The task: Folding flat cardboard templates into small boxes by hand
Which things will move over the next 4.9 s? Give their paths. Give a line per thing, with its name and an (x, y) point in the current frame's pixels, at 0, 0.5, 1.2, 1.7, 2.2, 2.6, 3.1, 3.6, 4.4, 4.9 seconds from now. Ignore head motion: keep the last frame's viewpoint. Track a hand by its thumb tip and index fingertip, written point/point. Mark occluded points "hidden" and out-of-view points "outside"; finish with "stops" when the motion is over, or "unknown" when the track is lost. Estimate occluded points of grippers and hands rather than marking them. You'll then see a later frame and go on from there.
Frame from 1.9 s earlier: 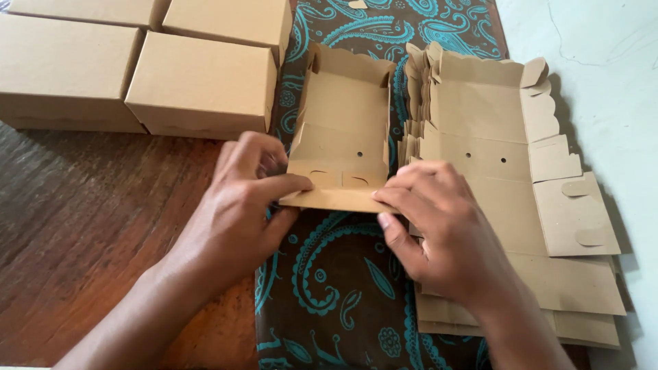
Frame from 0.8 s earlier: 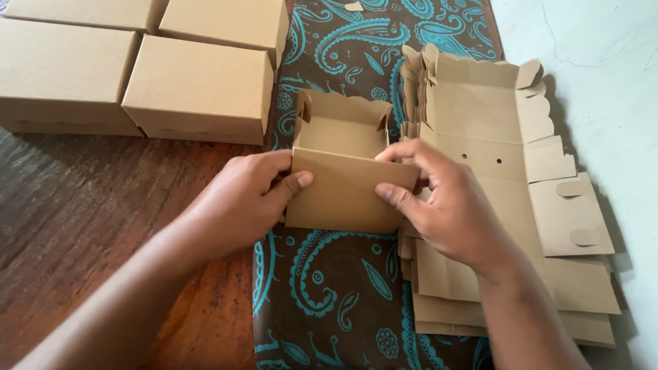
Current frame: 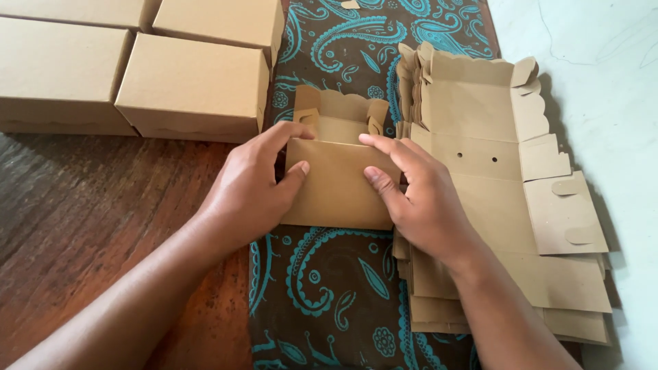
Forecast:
brown cardboard box template: (337, 164) (336, 171) (336, 161) (335, 196) (337, 193) (337, 192) (333, 189) (332, 200) (328, 201) (340, 200)
left hand: (300, 167)/(310, 143) (300, 170)/(308, 149) (327, 185)/(302, 177) (301, 251)/(298, 222) (298, 252)/(297, 219) (302, 247)/(304, 197) (306, 232)/(304, 208) (278, 260)/(325, 200) (318, 265)/(325, 187) (313, 220)/(312, 195)
right hand: (369, 171)/(362, 137) (355, 182)/(354, 156) (368, 221)/(347, 179) (358, 252)/(356, 205) (355, 247)/(361, 179) (355, 243)/(360, 173) (366, 230)/(354, 200) (346, 272)/(330, 209) (343, 260)/(350, 186) (355, 231)/(357, 211)

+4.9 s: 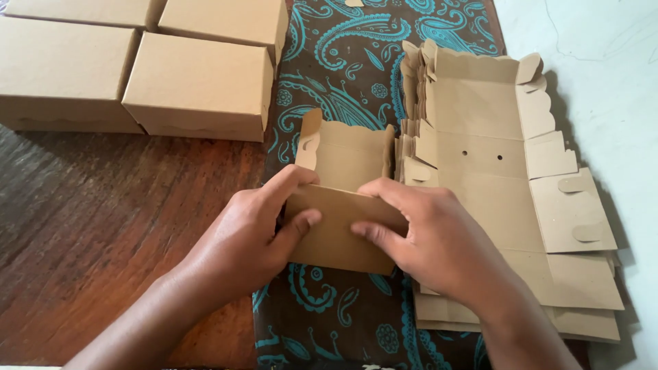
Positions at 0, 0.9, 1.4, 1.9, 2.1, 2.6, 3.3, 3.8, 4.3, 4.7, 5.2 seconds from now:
brown cardboard box template: (341, 197) (340, 191) (343, 200) (343, 193) (341, 193) (337, 193) (336, 198) (335, 206) (335, 210) stops
left hand: (315, 217)/(314, 193) (317, 195)/(314, 173) (333, 212)/(312, 191) (339, 206)/(316, 177) (339, 206)/(317, 181) (313, 177)/(301, 178) (317, 174)/(314, 153) (320, 170)/(307, 176) (342, 202)/(336, 151) stops
right hand: (357, 229)/(359, 208) (350, 196)/(355, 172) (348, 199)/(373, 210) (347, 199)/(369, 198) (345, 199)/(365, 200) (407, 131)/(391, 117) (383, 150)/(374, 140) (375, 178)/(364, 177) (373, 175)/(365, 179) (374, 176)/(366, 180) (373, 181)/(363, 177)

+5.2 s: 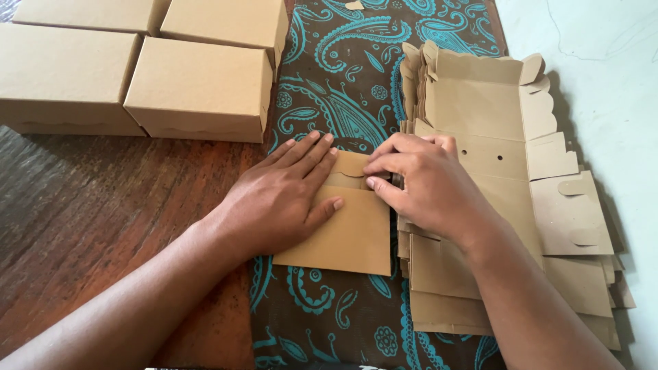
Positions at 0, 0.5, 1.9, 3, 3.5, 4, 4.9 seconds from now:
brown cardboard box template: (336, 211) (342, 196) (337, 217) (332, 215) (333, 215) (332, 218) (366, 192)
left hand: (341, 203)/(336, 150) (343, 220)/(324, 183) (417, 96)/(420, 96) (407, 126)/(416, 114) (406, 129)/(413, 119) (399, 124)/(412, 115) (347, 70)/(301, 42)
right hand: (371, 181)/(362, 177) (388, 139)/(379, 111) (406, 115)/(426, 94) (423, 112)/(434, 100) (421, 113)/(426, 100) (421, 114)/(427, 107) (457, 96)/(460, 54)

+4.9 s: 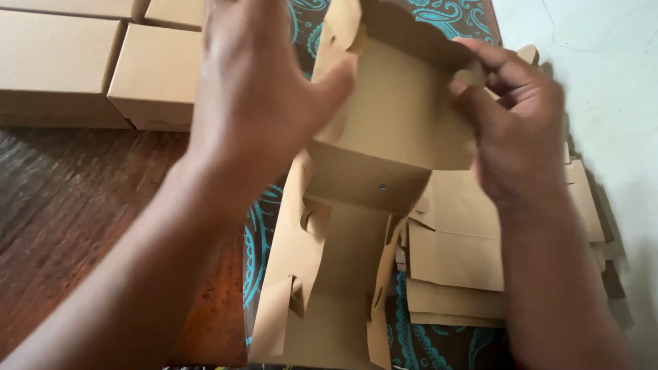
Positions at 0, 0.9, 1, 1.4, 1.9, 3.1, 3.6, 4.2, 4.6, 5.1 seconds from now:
brown cardboard box template: (360, 185) (335, 189) (336, 192) (338, 187) (333, 190) (328, 197) (342, 141) (328, 152) stops
left hand: (338, 58)/(291, 28) (317, 66)/(323, 60) (314, 69)/(320, 63) (291, 54)/(292, 57) (322, 24)/(312, 52) (332, 37)/(314, 44) (280, 14)/(274, 18) (363, 117)/(385, 104) (367, 111)/(370, 113) (362, 103)/(349, 113)
right hand: (451, 85)/(455, 41) (355, 20)/(347, 39) (356, 5)/(345, 22) (368, 18)/(359, 8) (344, 50)/(336, 35) (331, 51)/(333, 32) (504, 51)/(499, 28) (361, 171)/(373, 144) (393, 161)/(378, 114) (387, 148)/(381, 127)

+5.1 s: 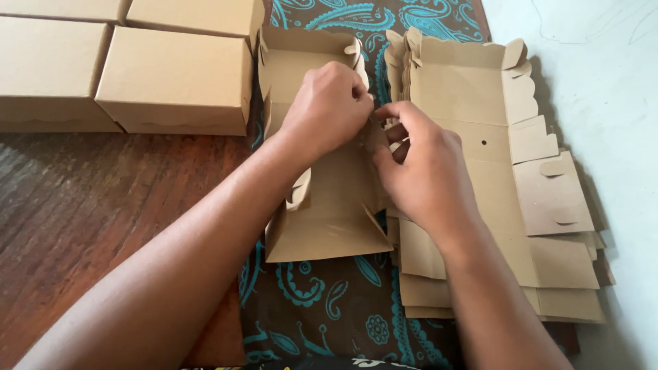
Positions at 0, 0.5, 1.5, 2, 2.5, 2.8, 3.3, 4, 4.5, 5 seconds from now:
brown cardboard box template: (324, 152) (324, 152) (322, 156) (325, 157) (326, 161) (327, 159) (327, 159) (328, 167) (325, 173) (319, 172)
left hand: (355, 101)/(342, 112) (357, 103)/(366, 106) (384, 158)/(390, 131) (391, 173)/(397, 133) (378, 160)/(391, 137) (384, 166)/(394, 148) (374, 164)/(383, 157) (300, 164)/(285, 141) (297, 177)/(289, 165) (291, 186)/(274, 170)
right hand: (380, 146)/(374, 125) (382, 146)/(381, 138) (401, 138)/(392, 123) (404, 138)/(408, 118) (408, 138)/(405, 125) (400, 137)/(406, 131) (399, 146)/(398, 137) (400, 144)/(392, 136) (286, 135)/(284, 129) (291, 128)/(279, 105)

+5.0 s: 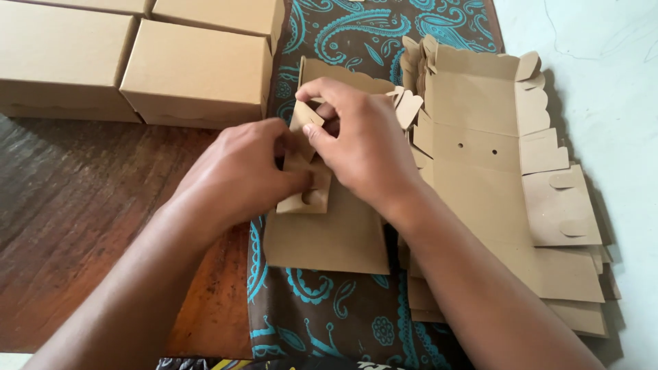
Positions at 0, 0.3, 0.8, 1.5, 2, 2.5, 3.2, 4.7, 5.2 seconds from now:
left hand: (307, 185)/(290, 168) (319, 175)/(289, 149) (296, 161)/(287, 166) (262, 177)/(248, 184) (302, 114)/(296, 133) (303, 110)/(291, 130) (303, 116)/(295, 130) (303, 117)/(289, 123) (293, 141)/(278, 140)
right hand: (310, 128)/(299, 105) (312, 118)/(310, 99) (319, 107)/(316, 95) (327, 106)/(315, 102) (323, 132)/(325, 130) (306, 131)/(314, 130) (315, 121)/(309, 123) (304, 132)/(303, 123) (318, 157)/(313, 125)

